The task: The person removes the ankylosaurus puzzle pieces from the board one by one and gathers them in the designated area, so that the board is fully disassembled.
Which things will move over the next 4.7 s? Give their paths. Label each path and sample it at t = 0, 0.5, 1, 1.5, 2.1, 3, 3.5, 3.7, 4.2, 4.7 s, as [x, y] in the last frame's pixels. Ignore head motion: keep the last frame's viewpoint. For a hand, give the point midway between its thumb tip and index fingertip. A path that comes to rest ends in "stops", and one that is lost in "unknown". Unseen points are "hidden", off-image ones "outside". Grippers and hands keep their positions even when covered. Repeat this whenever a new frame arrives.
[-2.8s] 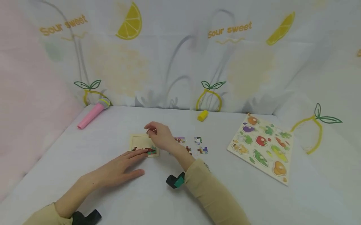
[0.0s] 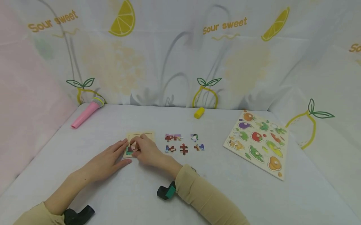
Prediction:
green and brown corner puzzle piece: [129, 151] [130, 150] [132, 149] [134, 148] [167, 150] [172, 158] [172, 158] stops
right hand: [127, 150] [127, 148] [129, 146] [130, 146] [162, 148] [168, 157] [168, 157] [168, 157] [167, 160] [167, 161]

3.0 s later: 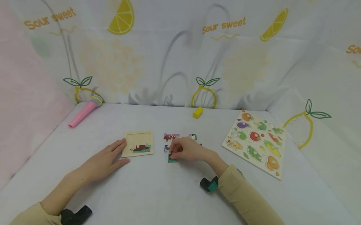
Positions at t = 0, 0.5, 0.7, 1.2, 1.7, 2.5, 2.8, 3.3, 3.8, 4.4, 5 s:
right hand: [167, 157] [167, 157] [167, 156] [166, 159] [166, 161] [165, 160] [165, 161] [165, 161] [165, 161] [155, 144] [132, 148]

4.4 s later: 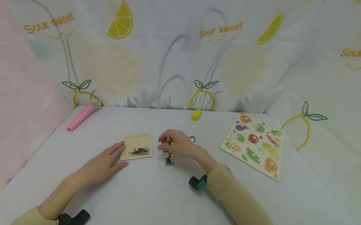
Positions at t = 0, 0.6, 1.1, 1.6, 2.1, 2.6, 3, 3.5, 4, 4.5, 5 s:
brown dinosaur belly edge puzzle piece: [137, 152] [137, 152] [137, 152] [137, 152] [136, 151] [136, 151] [136, 151] [136, 151] [136, 150] [138, 147] [168, 145]
right hand: [154, 147] [131, 151] [131, 153] [131, 152] [127, 154] [127, 155] [127, 154] [127, 155] [128, 154] [128, 152] [159, 150]

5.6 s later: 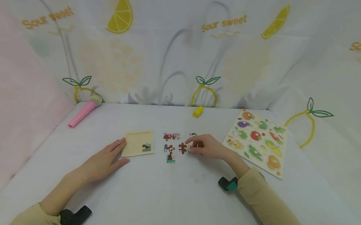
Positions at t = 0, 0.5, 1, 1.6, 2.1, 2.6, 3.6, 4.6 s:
brown dinosaur belly edge puzzle piece: [193, 149] [190, 156] [188, 158] [188, 158] [187, 158] [187, 158] hidden [190, 158]
right hand: [185, 150] [187, 156] [185, 158] [184, 159] [182, 160] [182, 160] [139, 140] [139, 150]

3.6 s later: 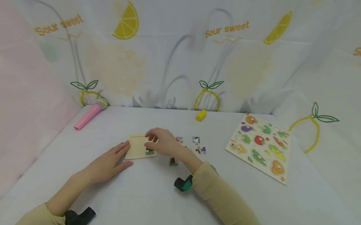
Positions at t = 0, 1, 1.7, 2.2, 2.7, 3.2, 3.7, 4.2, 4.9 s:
teal corner puzzle piece with brown tail: [150, 151] [150, 151] [150, 151] [150, 151] [150, 151] [150, 151] [149, 150] [149, 149] [194, 147]
right hand: [142, 142] [142, 152] [143, 154] [143, 154] [143, 148] [144, 152] [143, 151] [142, 153] [189, 143]

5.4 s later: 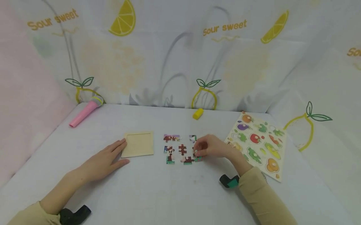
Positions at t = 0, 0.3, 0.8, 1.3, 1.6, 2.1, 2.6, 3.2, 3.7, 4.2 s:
right hand: [192, 154] [192, 154] [193, 154] [194, 156] [196, 157] [196, 156] [197, 148] [196, 147] [194, 145] [196, 134]

